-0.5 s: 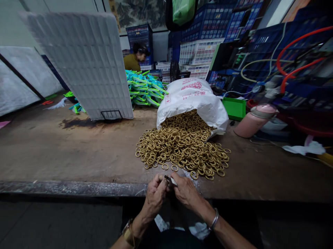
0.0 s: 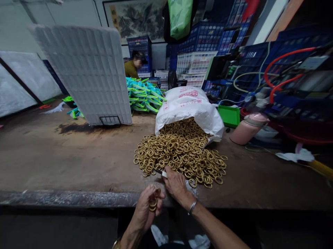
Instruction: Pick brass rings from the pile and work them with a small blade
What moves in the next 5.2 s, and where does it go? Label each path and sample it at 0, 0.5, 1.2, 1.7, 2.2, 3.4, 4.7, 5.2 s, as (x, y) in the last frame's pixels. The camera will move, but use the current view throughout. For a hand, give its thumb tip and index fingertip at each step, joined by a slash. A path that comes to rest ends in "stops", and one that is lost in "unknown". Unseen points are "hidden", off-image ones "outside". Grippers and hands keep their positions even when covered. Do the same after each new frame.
small blade with white handle: (163, 174) (165, 177) (175, 182) (175, 188) (170, 192) (172, 187) (169, 190) (168, 190)
left hand: (155, 186)/(158, 191) (156, 184)/(157, 190) (167, 189)/(167, 197) (165, 188)/(165, 196) (166, 191)/(165, 198) (161, 185)/(163, 193) (162, 186)/(163, 193) (164, 187)/(162, 195)
right hand: (166, 176)/(166, 173) (169, 181)/(165, 178) (168, 185)/(169, 191) (173, 189)/(171, 193) (176, 195)/(170, 193) (170, 187)/(168, 187) (174, 198)/(169, 195) (175, 197)/(169, 194)

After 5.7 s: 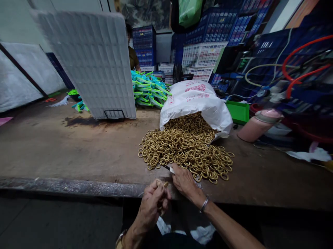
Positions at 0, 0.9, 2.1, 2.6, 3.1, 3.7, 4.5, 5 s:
small blade with white handle: (170, 169) (166, 156) (182, 171) (183, 173) (179, 175) (174, 183) (169, 164) (180, 179)
bunch of brass rings: hidden (156, 196) hidden hidden hidden hidden (161, 196) (166, 199)
brass ring: hidden hidden (172, 177) (172, 179) (172, 182) (170, 183) hidden hidden
left hand: (162, 184)/(164, 195) (157, 178)/(159, 188) (172, 173)/(170, 178) (174, 178)/(172, 178) (172, 180)/(172, 188) (170, 179)/(169, 185) (162, 181)/(165, 183) (169, 177)/(169, 182)
right hand: (175, 174)/(171, 171) (166, 157)/(168, 155) (173, 172)/(175, 182) (175, 175)/(178, 180) (174, 177)/(175, 182) (180, 189)/(172, 186) (174, 167)/(171, 164) (177, 178)/(176, 180)

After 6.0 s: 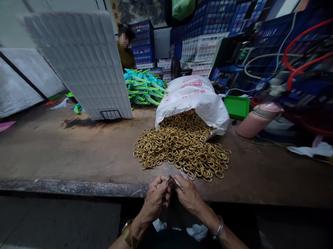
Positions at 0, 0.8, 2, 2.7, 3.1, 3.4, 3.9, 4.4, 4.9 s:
small blade with white handle: (177, 183) (175, 184) (194, 180) (185, 180) (182, 182) (181, 181) (176, 189) (176, 171) (167, 157)
brass ring: (170, 181) (178, 206) hidden hidden hidden hidden hidden hidden hidden
brass ring: hidden hidden (185, 178) (176, 191) (174, 189) (173, 189) (169, 185) (169, 188) (160, 189)
left hand: (167, 179)/(168, 185) (178, 208)/(175, 215) (186, 215)/(182, 218) (174, 192)/(179, 195) (176, 191)/(176, 197) (172, 189)/(175, 195) (169, 183)/(171, 191) (168, 188)/(172, 194) (158, 181)/(161, 188)
right hand: (176, 184)/(173, 187) (183, 190)/(176, 187) (188, 177)/(188, 180) (178, 184)/(178, 188) (176, 184)/(178, 190) (175, 183)/(177, 189) (180, 194)/(175, 194) (182, 175)/(177, 173) (174, 158)/(170, 156)

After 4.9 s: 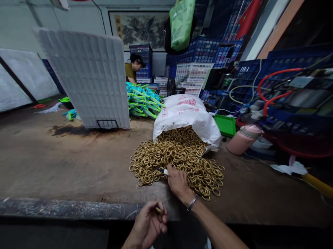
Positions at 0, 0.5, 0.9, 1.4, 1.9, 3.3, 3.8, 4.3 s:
small blade with white handle: (164, 172) (175, 181) (177, 187) (175, 188) (172, 196) (160, 171) (164, 176) (181, 190)
brass ring: hidden (165, 186) (165, 191) (166, 194) (165, 195) outside hidden hidden
left hand: (157, 199)/(161, 208) (164, 187)/(163, 188) (163, 187)/(162, 191) (166, 194)/(167, 206) (163, 194)/(164, 203) (191, 234)/outside unknown
right hand: (172, 173)/(168, 171) (166, 183)/(167, 186) (168, 190)/(169, 194) (167, 191)/(169, 195) (172, 199)/(170, 202) (160, 173)/(161, 170) (166, 178)/(163, 174) (176, 188)/(174, 188)

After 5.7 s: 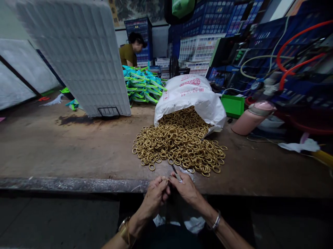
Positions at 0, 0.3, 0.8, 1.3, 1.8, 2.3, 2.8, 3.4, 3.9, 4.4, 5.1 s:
small blade with white handle: (176, 174) (177, 174) (173, 180) (171, 180) (165, 176) (152, 165) (172, 167) (173, 172) (171, 173) (173, 172) (164, 179)
brass ring: (168, 180) (169, 180) (167, 178) (165, 179) (161, 185) hidden hidden hidden hidden hidden hidden
brass ring: hidden hidden hidden hidden hidden hidden (166, 172) (164, 177) (164, 177) (163, 177) (158, 178)
left hand: (167, 178)/(169, 189) (168, 179)/(169, 186) (166, 177)/(166, 183) (165, 178)/(164, 184) (161, 185)/(161, 192) (144, 183)/(147, 183) (157, 175)/(158, 173) (165, 179)/(166, 184) (164, 177)/(164, 188) (160, 177)/(161, 183) (159, 180)/(159, 188)
right hand: (170, 176)/(170, 181) (171, 176)/(170, 181) (175, 183)/(171, 185) (176, 187)/(169, 185) (172, 180)/(168, 177) (156, 168)/(154, 165) (166, 172)/(167, 174) (167, 173)/(168, 182) (165, 175)/(166, 180) (168, 175)/(167, 181) (170, 183)/(166, 180)

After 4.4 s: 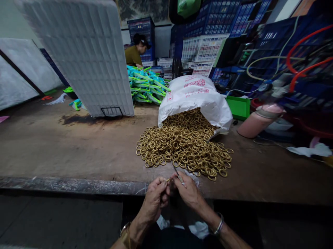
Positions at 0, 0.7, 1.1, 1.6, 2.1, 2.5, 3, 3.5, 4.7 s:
small blade with white handle: (179, 176) (169, 182) (164, 164) (169, 165) (180, 171) (179, 173) (175, 182) (172, 183) (183, 169)
brass ring: (168, 181) (164, 182) (161, 187) hidden hidden hidden hidden hidden hidden
brass ring: hidden hidden hidden (166, 167) (171, 182) (171, 180) (170, 180) (167, 182) hidden
left hand: (166, 180)/(167, 186) (165, 183)/(164, 192) (159, 180)/(162, 187) (158, 176)/(159, 181) (171, 183)/(174, 185) (173, 182)/(173, 188) (168, 179)/(168, 186) (169, 181)/(166, 186) (167, 176)/(168, 175)
right hand: (174, 178)/(173, 184) (175, 186)/(170, 183) (168, 167)/(166, 162) (170, 166)/(168, 167) (173, 176)/(173, 181) (173, 176)/(175, 182) (178, 186)/(174, 188) (179, 191)/(171, 188) (178, 169)/(179, 175)

